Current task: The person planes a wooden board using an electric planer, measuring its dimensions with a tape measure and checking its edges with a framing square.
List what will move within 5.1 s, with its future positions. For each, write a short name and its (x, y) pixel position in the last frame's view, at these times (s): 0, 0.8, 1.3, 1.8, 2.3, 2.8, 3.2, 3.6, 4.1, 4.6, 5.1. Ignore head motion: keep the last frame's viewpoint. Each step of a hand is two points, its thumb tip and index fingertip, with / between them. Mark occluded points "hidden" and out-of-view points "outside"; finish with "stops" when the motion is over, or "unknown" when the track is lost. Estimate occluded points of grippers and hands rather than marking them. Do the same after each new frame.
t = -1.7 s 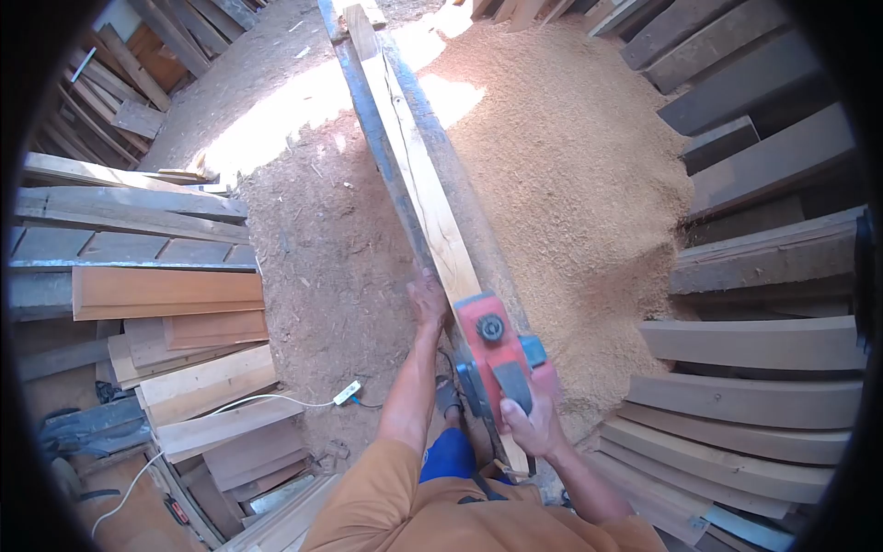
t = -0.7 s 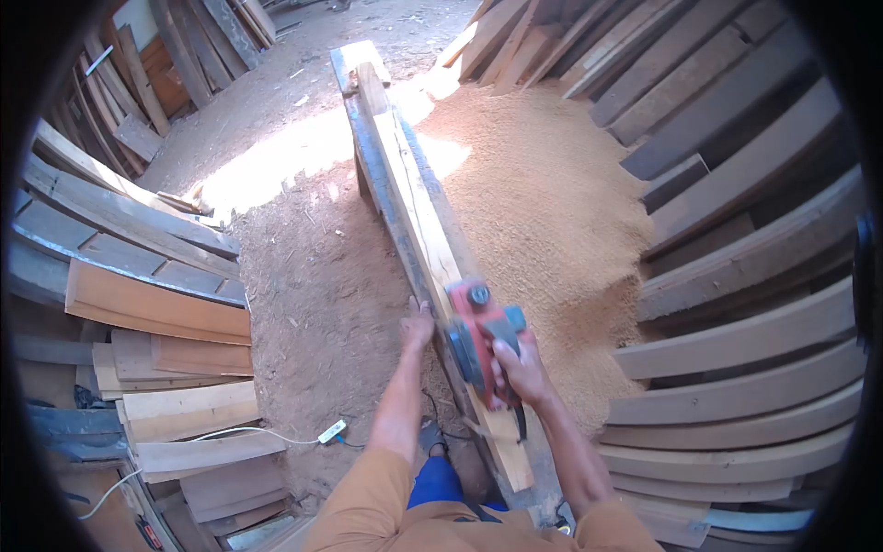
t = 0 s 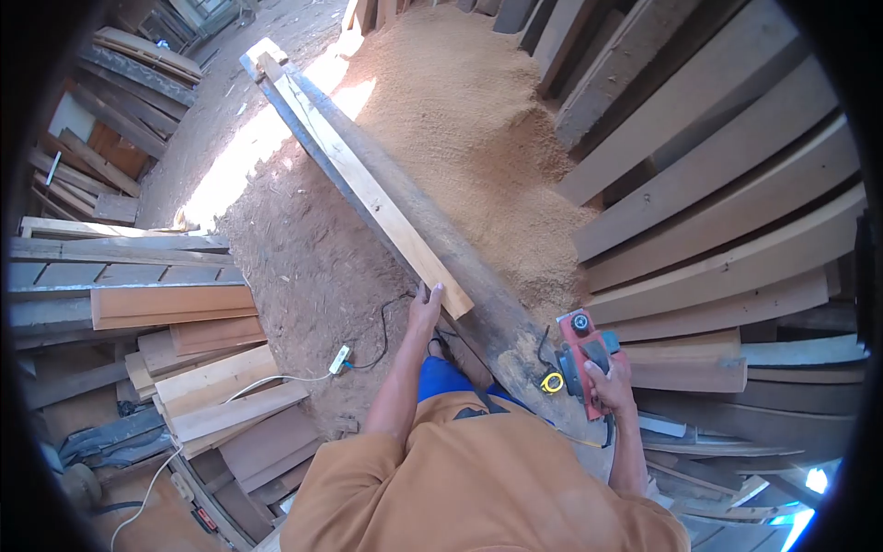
red and teal electric planer: (588, 359) (592, 416) (582, 415) (584, 396) stops
long pale wooden board: (373, 200) (365, 190) (364, 186) (362, 187) (347, 170) (299, 113) (269, 74) (268, 69) (252, 126) (248, 136) (233, 147)
metal framing square with dark handle: hidden hidden hidden hidden (407, 323) (264, 210) (294, 226) (162, 198) (215, 63) (243, 61) (260, 72)
left hand: (440, 285)/(428, 276) (442, 292)/(439, 287) (437, 295)/(436, 297) (449, 341)/(421, 329) (417, 303)/(413, 310) (280, 203)/(279, 209) (300, 247)/(292, 242) (157, 255)/(157, 247) (182, 144)/(184, 139) (198, 131)/(205, 126) (223, 121)/(228, 119)
right hand: (589, 365)/(589, 366) (595, 437)/(597, 424) (586, 441)/(587, 433) (507, 332)/(526, 304) (445, 319)/(459, 290) (303, 256)/(341, 137) (148, 157)/(167, 16) (140, 151)/(175, 10) (178, 260)/(193, 132) (191, 269)/(202, 144) (246, 313)/(240, 208)

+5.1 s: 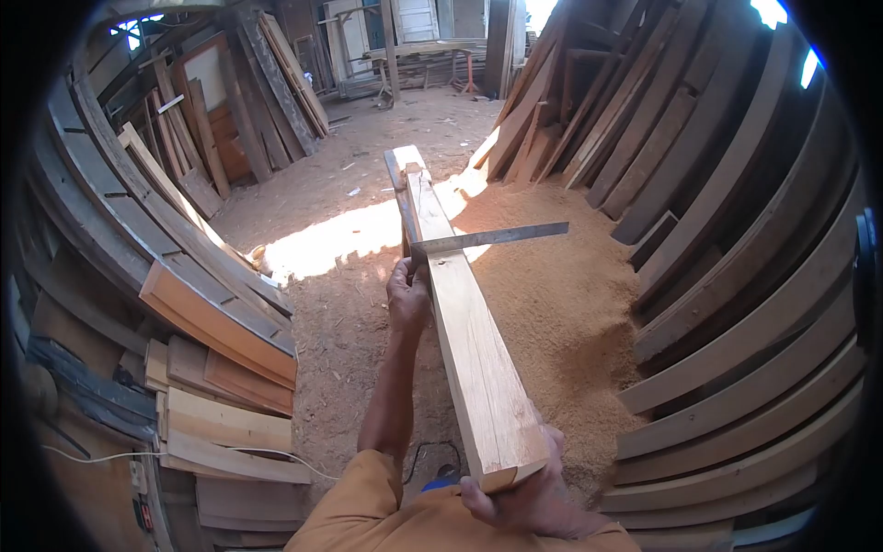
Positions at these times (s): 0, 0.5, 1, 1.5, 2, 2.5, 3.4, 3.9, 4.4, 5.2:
long pale wooden board: (466, 324) (468, 320) (529, 271) (526, 288) (479, 326) (475, 329) (485, 325) (504, 350) (502, 356) (499, 358)
metal framing square with dark handle: (476, 239) (476, 234) (360, 243) (349, 274) (446, 335) (557, 430) (572, 452) (622, 480) (638, 468) (621, 420)
left hand: (424, 262)/(426, 260) (425, 258)/(429, 257) (336, 301)/(338, 302) (326, 326)/(327, 327) (411, 363)/(413, 363) (527, 445)/(529, 438) (513, 395)/(521, 390) (531, 422)/(561, 402) (502, 371)/(512, 366) (441, 347)/(453, 331)
right hand: (465, 480)/(529, 425) (464, 480)/(537, 423) (562, 390)/(638, 300) (584, 415)/(638, 350) (531, 486)/(559, 469) (527, 441)/(523, 436) (540, 495)/(559, 480) (595, 513)/(608, 500) (612, 497)/(626, 487) (591, 439)/(602, 440)

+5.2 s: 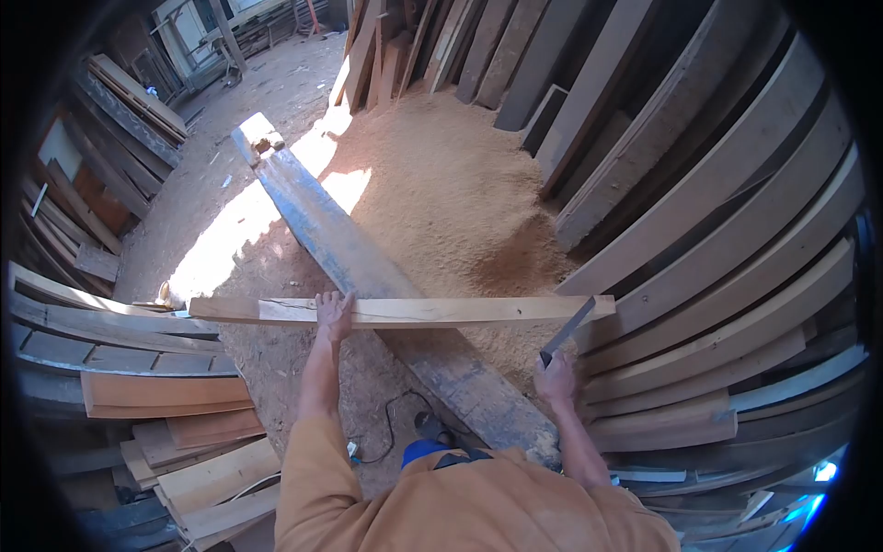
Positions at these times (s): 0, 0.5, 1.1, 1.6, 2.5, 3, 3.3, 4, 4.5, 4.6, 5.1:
long pale wooden board: (403, 312) (407, 311) (424, 302) (395, 319) (388, 349) (403, 368) (431, 389) (426, 401) (431, 409) (439, 415) (448, 394)
metal framing square with dark handle: (566, 331) (545, 323) (539, 323) (500, 328) (503, 367) (547, 397) (590, 423) (554, 422) (559, 433) (563, 433) (507, 421)
left hand: (344, 319)/(349, 297) (311, 326)/(309, 305) (310, 357)/(307, 340) (343, 393)/(330, 373) (355, 456)/(356, 438) (396, 484)/(395, 478) (440, 491)/(437, 482) (463, 489)/(462, 480) (470, 481)/(469, 471) (476, 479)/(471, 468) (465, 441)/(425, 426)
right hand: (539, 362)/(552, 358) (520, 355)/(532, 354) (516, 359)/(526, 360) (486, 364)/(493, 361) (495, 395)/(500, 390) (540, 426)/(543, 422) (582, 449)/(584, 445) (553, 446)/(558, 444) (555, 453)/(557, 449) (560, 455)/(562, 447) (530, 457)/(527, 452)

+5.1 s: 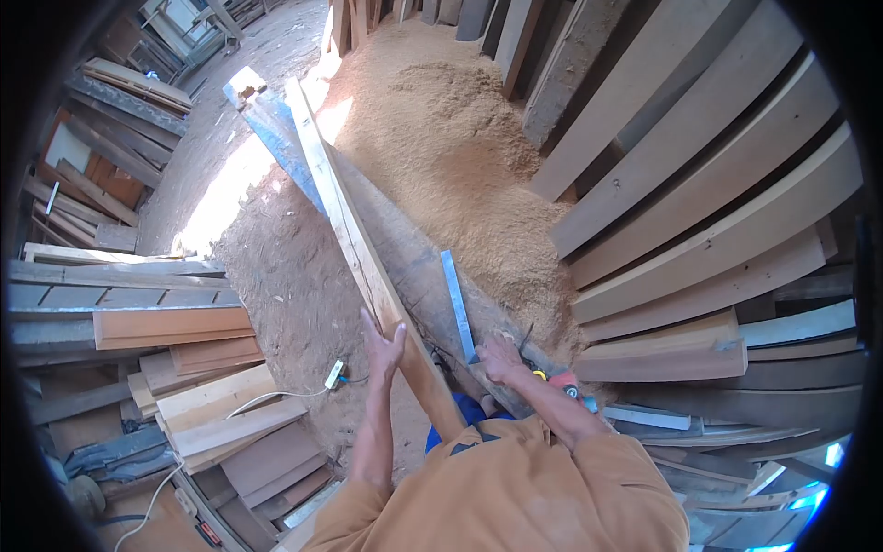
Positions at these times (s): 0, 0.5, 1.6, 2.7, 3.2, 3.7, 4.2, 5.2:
long pale wooden board: (359, 255) (352, 224) (351, 206) (372, 252) (358, 255) (345, 249) (340, 266) (237, 294)
left hand: (403, 327)/(362, 309) (384, 272)/(361, 242) (382, 259)/(360, 228) (458, 374)/(439, 365) (447, 386)/(425, 371) (443, 382)/(447, 365) (365, 390)/(401, 359) (201, 321)/(234, 252)
right hand: (483, 359)/(482, 354) (471, 245)/(474, 243) (455, 194)/(451, 199) (438, 367)/(452, 357) (427, 377)/(441, 369) (432, 368)/(445, 359) (491, 356)/(493, 343) (565, 353)/(572, 350)

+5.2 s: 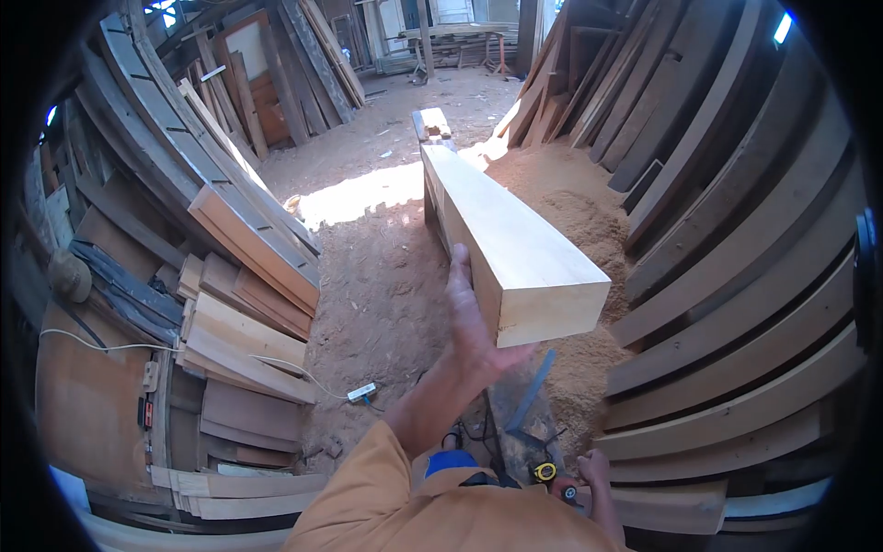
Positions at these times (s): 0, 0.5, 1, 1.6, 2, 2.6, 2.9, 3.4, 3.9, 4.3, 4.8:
red and teal electric planer: (567, 493) (567, 493) (567, 493) (567, 493) (560, 510) (581, 460) (540, 370) (478, 276) (473, 266) (480, 289) (468, 235)
long pale wooden board: (508, 248) (480, 281) (470, 288) (458, 285) (461, 284) (470, 273) stops
black power cord with taped section: (476, 428) (476, 428) (476, 428) (476, 428) (476, 428) (523, 443) (537, 446) (477, 323) (461, 328) (464, 367) (467, 310)
left hand: (463, 246)/(527, 230) (487, 342)/(512, 344) (492, 370)/(498, 372) (494, 376)/(491, 372) (490, 380)/(487, 378) (502, 474)/(503, 472) (519, 499)/(535, 493) (483, 415)/(479, 419) (439, 382)/(433, 384) (440, 397)/(437, 397) (444, 364)/(438, 368)
right hand: (581, 459)/(586, 461) (605, 546)/outside (578, 550)/outside outside (548, 530)/(559, 527) (589, 452)/(586, 450) (550, 364)/(542, 365) (476, 260)/(478, 271) (472, 250)/(471, 260) (474, 283)/(482, 286) (465, 212)/(466, 227)

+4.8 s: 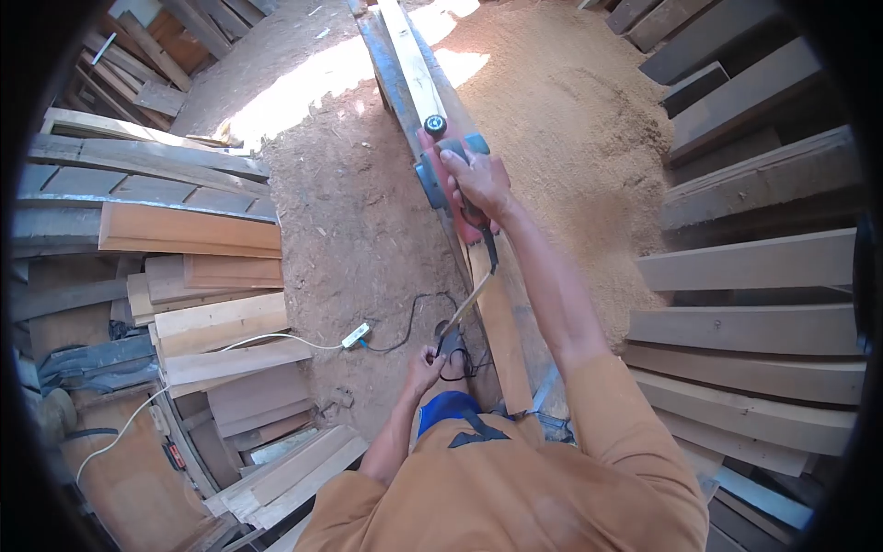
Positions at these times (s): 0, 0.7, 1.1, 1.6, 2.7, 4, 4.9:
red and teal electric planer: (453, 177) (482, 229) (429, 104) (463, 200) (476, 248) (447, 135) (465, 158)
long pale wooden board: (462, 214) (462, 214) (455, 184) (472, 240) (465, 225) (461, 205) (471, 217)
black power cord with taped section: (466, 304) (472, 350) (455, 211) (455, 211) (472, 362) (457, 233) (467, 288)
left hand: (444, 356)/(438, 359) (441, 328)/(438, 330) (488, 297)/(471, 282) (476, 330)/(474, 313) (457, 383)/(452, 379) (492, 303)/(473, 286) (444, 341)/(447, 335)
right hand: (444, 155)/(449, 175) (480, 230)/(483, 233) (416, 74)/(421, 97) (451, 181)/(453, 197) (469, 237)/(471, 250) (432, 107)/(443, 136) (455, 131)/(457, 146)

